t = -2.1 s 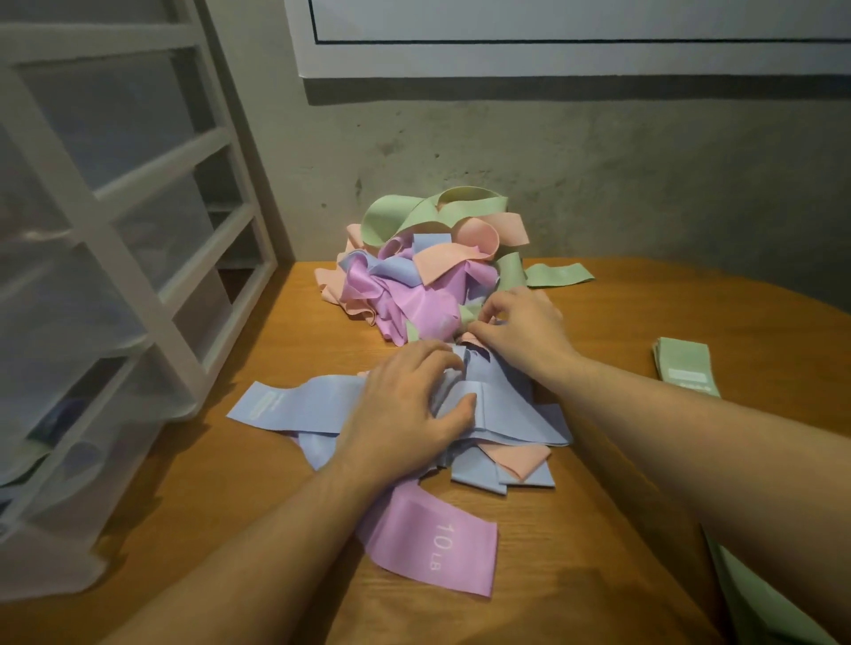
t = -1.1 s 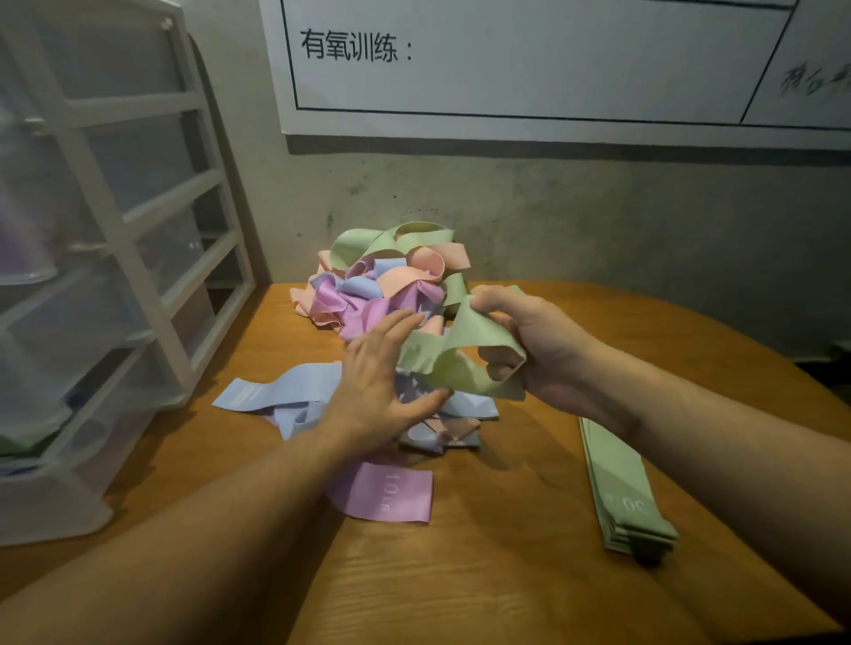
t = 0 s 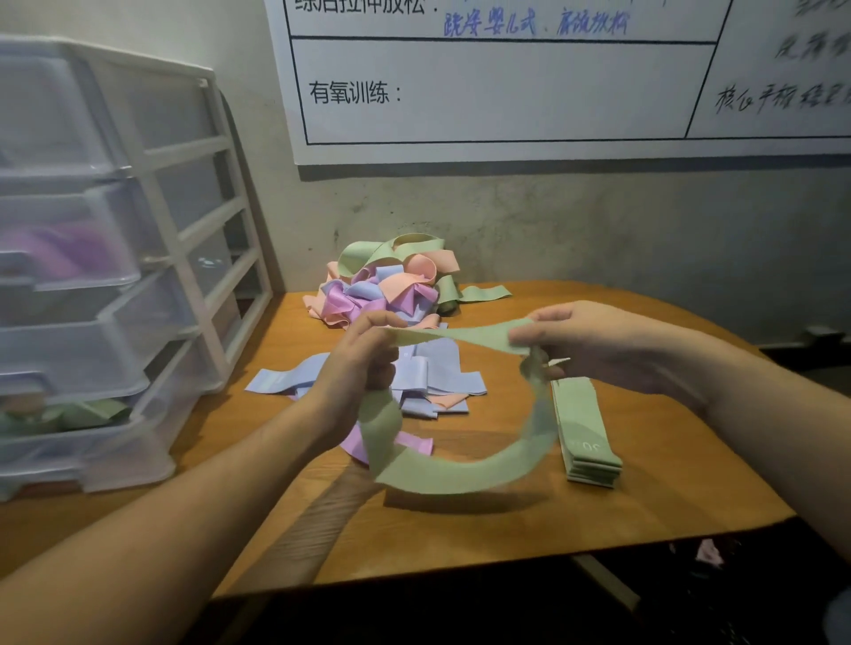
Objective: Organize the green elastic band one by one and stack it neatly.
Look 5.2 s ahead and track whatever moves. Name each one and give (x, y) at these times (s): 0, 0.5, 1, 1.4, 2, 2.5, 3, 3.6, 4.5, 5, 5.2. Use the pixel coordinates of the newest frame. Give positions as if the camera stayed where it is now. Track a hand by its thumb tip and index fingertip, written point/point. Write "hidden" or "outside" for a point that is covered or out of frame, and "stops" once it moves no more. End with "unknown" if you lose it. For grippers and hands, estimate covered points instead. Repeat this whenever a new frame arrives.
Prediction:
green elastic band: (460, 406) (477, 394) (488, 387) (497, 394) (521, 413) (529, 392) (565, 384) (579, 364) (566, 405) (577, 400) (579, 396)
left hand: (403, 331)/(410, 334) (438, 375)/(457, 414) (496, 290)/(503, 263) (518, 295)/(522, 286) (555, 332)/(560, 309) (529, 317)/(541, 299) (533, 293)/(538, 273) (552, 308)/(553, 287) (555, 342)/(545, 324) (566, 379)/(561, 370) (582, 410)/(579, 397)
right hand: (504, 343)/(512, 353) (504, 299)/(514, 305) (523, 261)/(513, 264) (543, 255)/(541, 264) (571, 275)/(558, 277) (589, 312)/(553, 330) (594, 365)/(575, 387) (599, 390)/(603, 379) (584, 415)/(608, 424) (600, 409)/(606, 397) (593, 428)/(593, 408)

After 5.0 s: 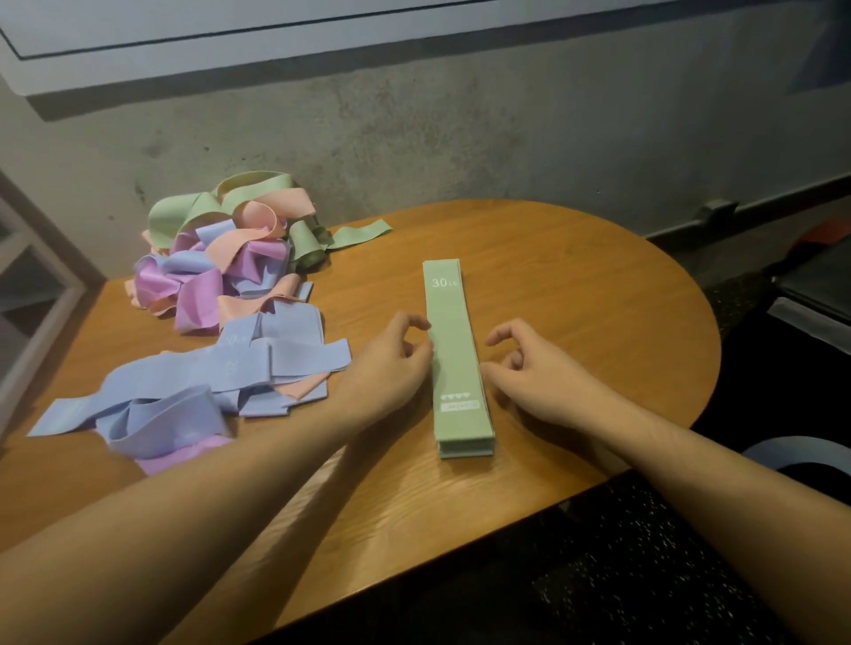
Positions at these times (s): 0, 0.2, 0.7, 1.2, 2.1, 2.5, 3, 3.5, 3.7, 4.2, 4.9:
green elastic band: (455, 351) (453, 348) (456, 373) stops
green elastic band: (306, 243) (306, 243) (306, 243) (306, 243) (300, 244) (318, 251) (306, 254) (274, 292) (295, 292) (299, 287) (312, 286)
left hand: (435, 332)/(432, 319) (451, 369)/(450, 352) (410, 364)/(417, 349) (261, 358)/(267, 332) (277, 323)/(272, 278) (274, 325)/(265, 277) (276, 323)/(261, 267) (274, 326)/(255, 267) (271, 317)/(259, 282) (247, 313)/(252, 286) (268, 310)/(211, 236)
right hand: (474, 362)/(481, 344) (465, 388)/(467, 361) (458, 350)/(456, 338) (347, 333)/(343, 329) (288, 269)/(273, 236) (296, 260)/(300, 227) (287, 274)/(286, 277) (251, 298)/(261, 291) (259, 287)/(272, 277) (254, 302)/(262, 312) (283, 254)/(276, 271)

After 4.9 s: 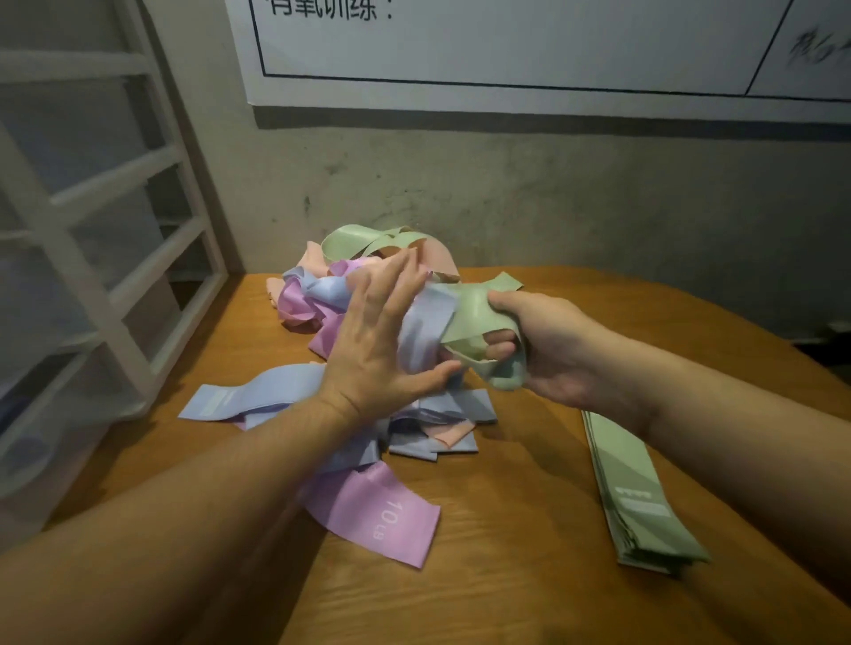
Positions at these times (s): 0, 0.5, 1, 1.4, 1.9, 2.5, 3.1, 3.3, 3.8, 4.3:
green elastic band: (481, 332) (534, 382) (533, 418) (512, 445) (464, 509) (583, 606) outside outside outside (610, 565)
left hand: (454, 351)/(425, 268) (418, 361)/(426, 301) (483, 395)/(498, 379) (448, 407)/(436, 402) (457, 396)/(438, 377) (509, 398)/(515, 407) (781, 486)/outside (796, 556)/(804, 482) (678, 494)/(699, 446) (546, 402)/(549, 362)
right hand: (484, 300)/(475, 315) (496, 320)/(501, 339) (532, 370)/(536, 338) (519, 359)/(507, 377) (505, 349)/(464, 411) (576, 410)/(527, 391) (790, 413)/(709, 380) (830, 403)/(775, 383) (734, 417)/(698, 396) (628, 589)/(604, 567)

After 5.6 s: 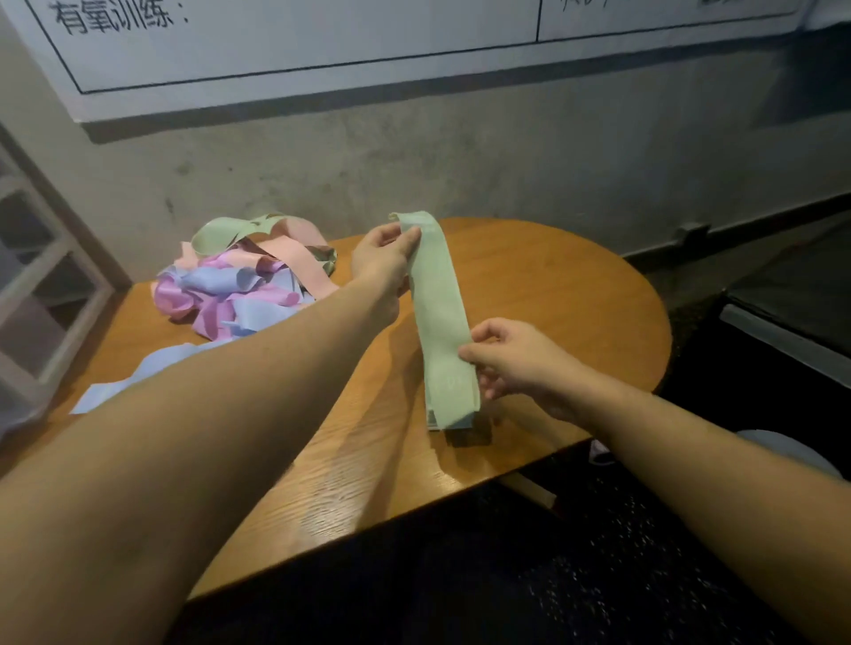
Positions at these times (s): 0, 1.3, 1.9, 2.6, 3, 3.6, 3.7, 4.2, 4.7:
green elastic band: (441, 323) (444, 352) (442, 344) stops
green elastic band: (364, 282) (364, 282) (364, 282) (364, 282) (352, 283) (330, 312) (321, 319) (329, 364) (278, 382)
left hand: (419, 229)/(414, 229) (425, 293)/(415, 275) (432, 342)/(434, 326) (309, 352)/(315, 336) (308, 350)/(310, 342) (288, 332)/(301, 351) (284, 319)/(311, 351) (322, 382)/(325, 365) (259, 365)/(282, 293)
right hand: (457, 349)/(458, 349) (466, 348)/(478, 355) (451, 347)/(482, 375) (364, 334)/(361, 327) (319, 330)/(332, 331) (308, 328)/(303, 333) (312, 329)/(305, 332) (306, 419)/(288, 406) (357, 316)/(351, 338)

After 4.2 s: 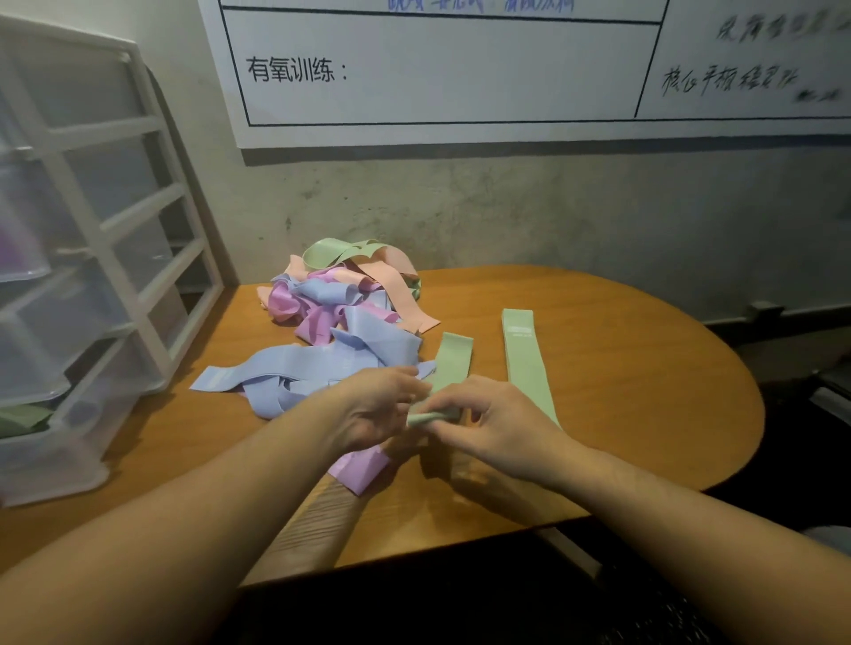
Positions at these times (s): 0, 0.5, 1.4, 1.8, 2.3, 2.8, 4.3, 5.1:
green elastic band: (445, 379) (415, 383) (464, 386) (486, 402) (524, 373) (558, 355) (525, 382) (534, 379)
left hand: (431, 395)/(428, 381) (403, 368)/(437, 309) (415, 410)/(441, 389) (507, 260)/(531, 283) (541, 284)/(546, 257) (523, 265)/(526, 253) (522, 315)/(508, 314) (510, 348)/(518, 356)
right hand: (426, 425)/(411, 411) (482, 339)/(465, 359) (519, 304)/(513, 279) (530, 281)/(527, 273) (559, 275)/(541, 294) (575, 358)/(561, 364) (546, 417)/(539, 401) (555, 345)/(548, 344)

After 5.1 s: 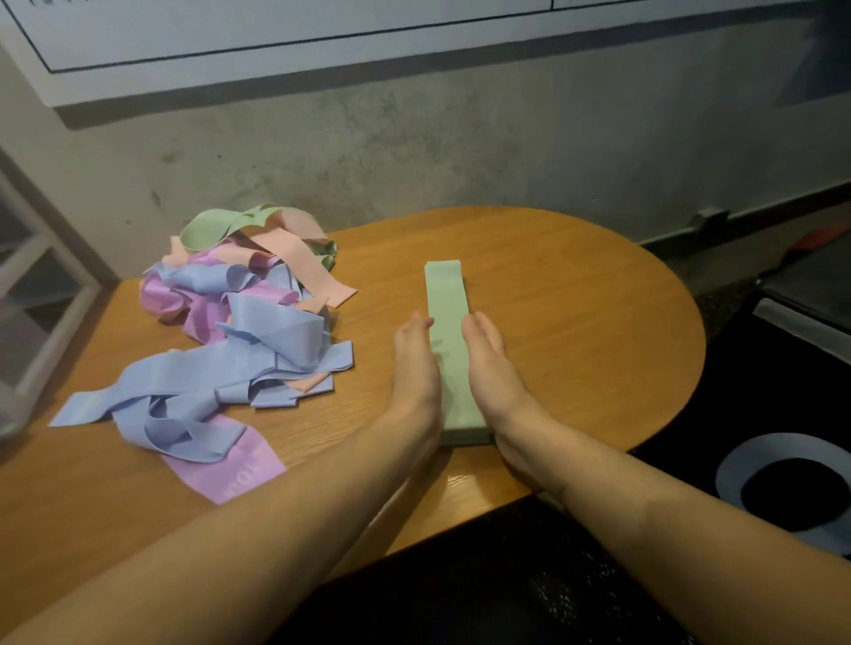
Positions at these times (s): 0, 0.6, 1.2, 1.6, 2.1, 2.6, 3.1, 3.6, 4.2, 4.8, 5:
green elastic band: (452, 348) (458, 355) (487, 377) stops
green elastic band: (223, 225) (223, 225) (223, 225) (223, 225) (205, 228) (211, 230) (265, 285) (277, 299) (301, 332) (267, 439) (225, 458)
left hand: (422, 315)/(437, 321) (412, 264)/(429, 276) (259, 259)/(255, 253) (233, 290)/(231, 269) (224, 289)/(239, 279) (228, 289)/(234, 285) (235, 298)/(230, 276) (229, 280)/(236, 273) (255, 305)/(265, 293) (124, 329)/(154, 338) (80, 324)/(151, 330)
right hand: (463, 310)/(468, 302) (463, 258)/(444, 279) (337, 254)/(331, 248) (260, 242)/(248, 234) (220, 236)/(229, 238) (212, 245)/(239, 258) (263, 266)/(267, 265) (253, 311)/(258, 306) (296, 302)/(278, 305) (280, 428)/(263, 414) (236, 404)/(224, 403)

